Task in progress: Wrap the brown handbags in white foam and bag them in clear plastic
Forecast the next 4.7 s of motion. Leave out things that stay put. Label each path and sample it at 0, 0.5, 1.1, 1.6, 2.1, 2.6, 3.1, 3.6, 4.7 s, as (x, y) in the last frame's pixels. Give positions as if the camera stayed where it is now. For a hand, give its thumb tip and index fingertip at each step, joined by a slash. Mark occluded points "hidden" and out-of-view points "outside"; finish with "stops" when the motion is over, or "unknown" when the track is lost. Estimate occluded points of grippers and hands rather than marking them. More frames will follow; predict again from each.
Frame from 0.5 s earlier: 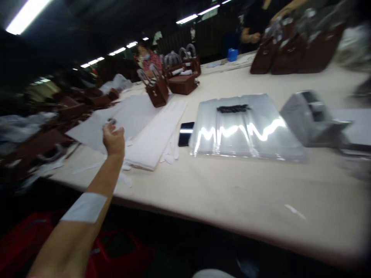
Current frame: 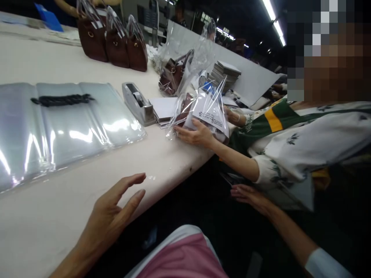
left hand: (143, 196)/(144, 179) (149, 198)/(151, 186) (157, 200)/(159, 189) (201, 191)/(200, 185) (208, 188)/(206, 180) (214, 183)/(215, 190) (224, 189)/(221, 187) (205, 181)/(205, 182) (205, 194)/(206, 193)

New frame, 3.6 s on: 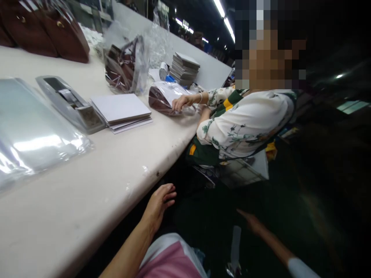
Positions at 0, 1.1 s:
left hand: (171, 182)/(174, 183) (173, 197)/(174, 195)
right hand: (238, 193)/(234, 193) (195, 162)/(182, 165)

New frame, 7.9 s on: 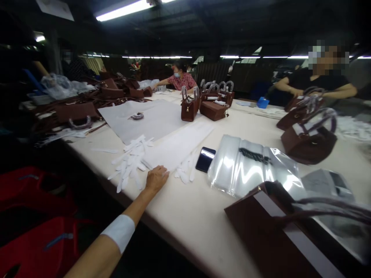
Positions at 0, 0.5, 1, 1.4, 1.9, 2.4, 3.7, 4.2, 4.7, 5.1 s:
brown leather handbag: hidden hidden (304, 268) (230, 226) (220, 196) (220, 196) (220, 196) (228, 209) (237, 224) (236, 226)
white foam sheet: (177, 145) (190, 135) (214, 238) (206, 250) (252, 160) (246, 159) (244, 137) (258, 144) (270, 150) (263, 173)
left hand: (169, 173)/(167, 170) (175, 158)/(173, 154) outside/(240, 277) outside (216, 275)/(224, 263) (186, 156)/(185, 152) (254, 136)/(237, 118) unknown

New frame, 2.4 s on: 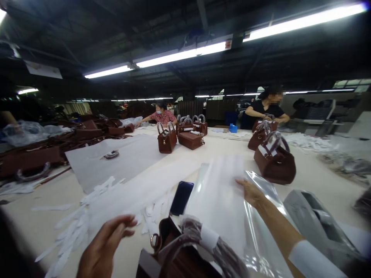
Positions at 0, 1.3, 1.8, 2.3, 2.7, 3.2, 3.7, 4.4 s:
brown leather handbag: (185, 256) (185, 256) outside outside outside outside outside outside
white foam sheet: (223, 193) (188, 182) (207, 187) (224, 191) (224, 223) (207, 260) (206, 257) outside
left hand: (138, 211)/(142, 202) (186, 187)/(180, 161) unknown
right hand: (235, 180)/(236, 179) (193, 195)/(186, 176) unknown

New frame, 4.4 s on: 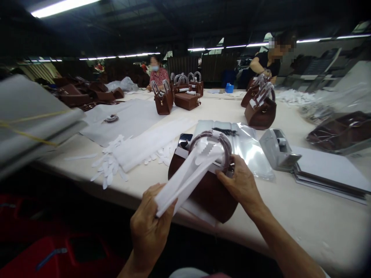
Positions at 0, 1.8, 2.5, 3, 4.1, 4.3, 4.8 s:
brown leather handbag: (206, 184) (226, 177) (225, 176) (225, 176) (209, 169) (213, 166) (210, 170)
white foam sheet: (185, 179) (222, 130) (219, 208) (215, 205) (221, 158) (224, 156) (224, 165)
left hand: (173, 202)/(170, 193) (225, 176)/(223, 160) (250, 114)/(238, 115) (254, 122)/(244, 119) (234, 178)/(238, 174) (242, 178)/(248, 175) (231, 191)/(239, 188)
right hand: (219, 171)/(225, 158) (229, 154)/(228, 156) (260, 157)/(262, 147) (246, 226)/(236, 222) (240, 183)/(242, 186) (241, 184)/(243, 188) (249, 177)/(247, 174)

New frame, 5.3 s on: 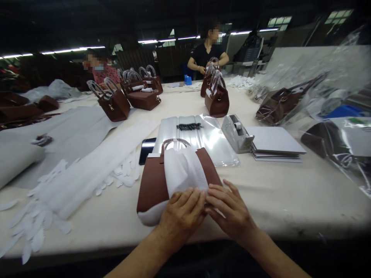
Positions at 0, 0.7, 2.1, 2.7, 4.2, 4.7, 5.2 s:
brown leather handbag: (176, 181) (178, 182) (172, 186) (175, 184) (214, 183) (214, 183) (177, 182)
piece of clear tape: hidden hidden (247, 145) (203, 199) hidden hidden hidden
left hand: (204, 210)/(206, 197) (201, 205)/(207, 197) (194, 209)/(207, 203) (194, 213)/(206, 207) unknown
right hand: (212, 207)/(208, 198) (213, 195)/(216, 182) (248, 142)/(246, 146) (206, 198)/(208, 206) unknown

